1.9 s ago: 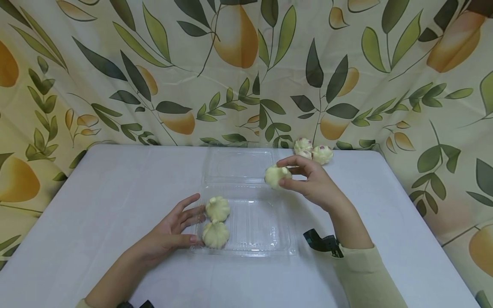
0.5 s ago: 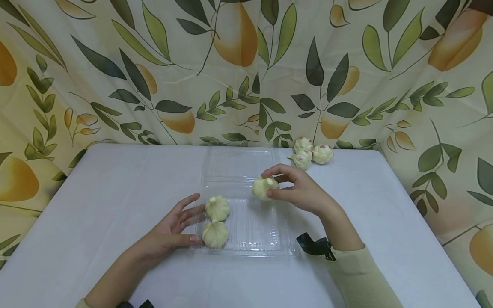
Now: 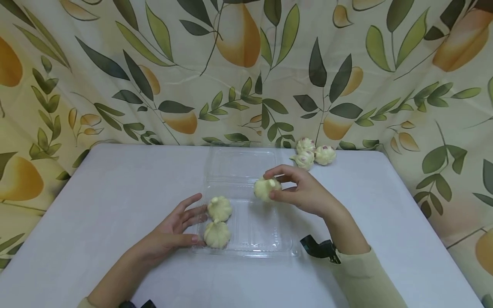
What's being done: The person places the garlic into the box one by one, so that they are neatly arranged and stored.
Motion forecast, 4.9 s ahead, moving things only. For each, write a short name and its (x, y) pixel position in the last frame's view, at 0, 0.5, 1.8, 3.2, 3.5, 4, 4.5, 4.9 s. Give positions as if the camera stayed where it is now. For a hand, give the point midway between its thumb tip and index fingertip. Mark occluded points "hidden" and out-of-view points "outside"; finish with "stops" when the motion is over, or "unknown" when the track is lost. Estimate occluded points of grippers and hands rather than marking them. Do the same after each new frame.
white garlic bulb: (267, 190) (262, 203) (251, 227) (244, 236) stops
right hand: (275, 188) (271, 202) (261, 227) (250, 234) (264, 219) (287, 183) (308, 162) (314, 158)

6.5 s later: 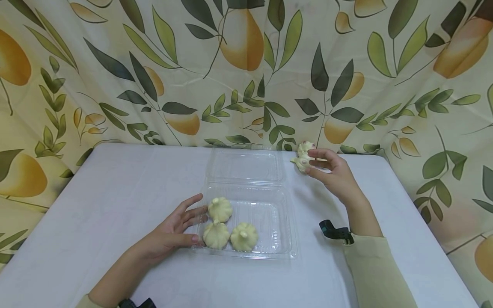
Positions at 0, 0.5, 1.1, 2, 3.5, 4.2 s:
white garlic bulb: (303, 163) (304, 164) (303, 165) (302, 178) (307, 174) (298, 175)
right hand: (315, 161) (311, 161) (312, 163) (311, 174) (314, 172) (306, 173)

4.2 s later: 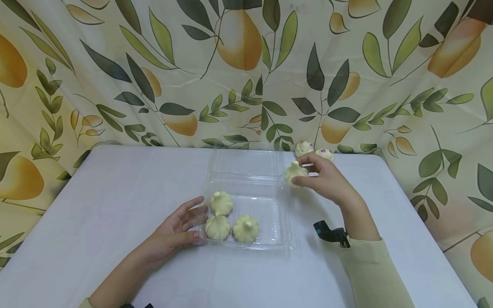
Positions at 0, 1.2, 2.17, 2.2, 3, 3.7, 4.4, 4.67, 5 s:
white garlic bulb: (296, 175) (283, 181) (276, 186) (275, 186) (266, 192) (253, 203) (247, 206) stops
right hand: (303, 172) (289, 180) (281, 186) (280, 186) (273, 192) (270, 197) (265, 208) (270, 199) (283, 180)

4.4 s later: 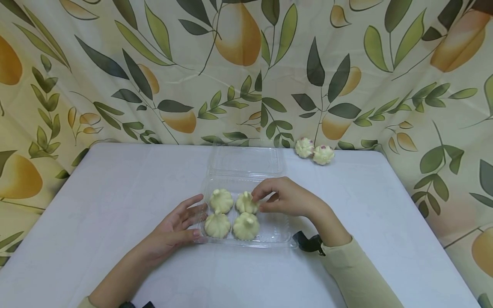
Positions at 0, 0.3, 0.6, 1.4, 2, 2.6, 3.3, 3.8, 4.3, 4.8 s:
purple-tinged garlic bulb: (324, 155) (324, 155) (324, 155) (324, 155) (324, 155) (324, 155) (323, 157) (320, 171) (314, 177) (311, 177)
right hand: (265, 206) (270, 197) (283, 178) (313, 157) (328, 147) (350, 143) (328, 154) (324, 172) (318, 166) (316, 167)

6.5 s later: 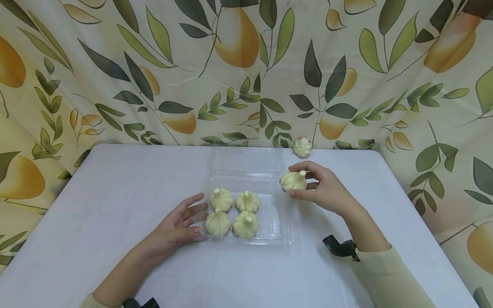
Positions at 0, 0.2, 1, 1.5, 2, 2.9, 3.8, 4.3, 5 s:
purple-tinged garlic bulb: (293, 181) (290, 187) (284, 196) (280, 203) (275, 210) (268, 218) stops
right hand: (297, 182) (295, 186) (289, 196) (285, 203) (278, 213) (272, 221) (274, 222) (281, 203) (305, 165)

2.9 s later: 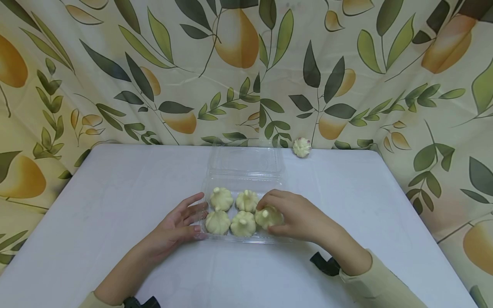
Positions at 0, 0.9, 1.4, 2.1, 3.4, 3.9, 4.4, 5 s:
purple-tinged garlic bulb: (301, 147) (301, 147) (301, 147) (301, 147) (301, 147) (299, 145) (298, 146) (287, 145)
right hand: (272, 220) (273, 221) (280, 201) (304, 165) (323, 141) (318, 136) (314, 135) (299, 136)

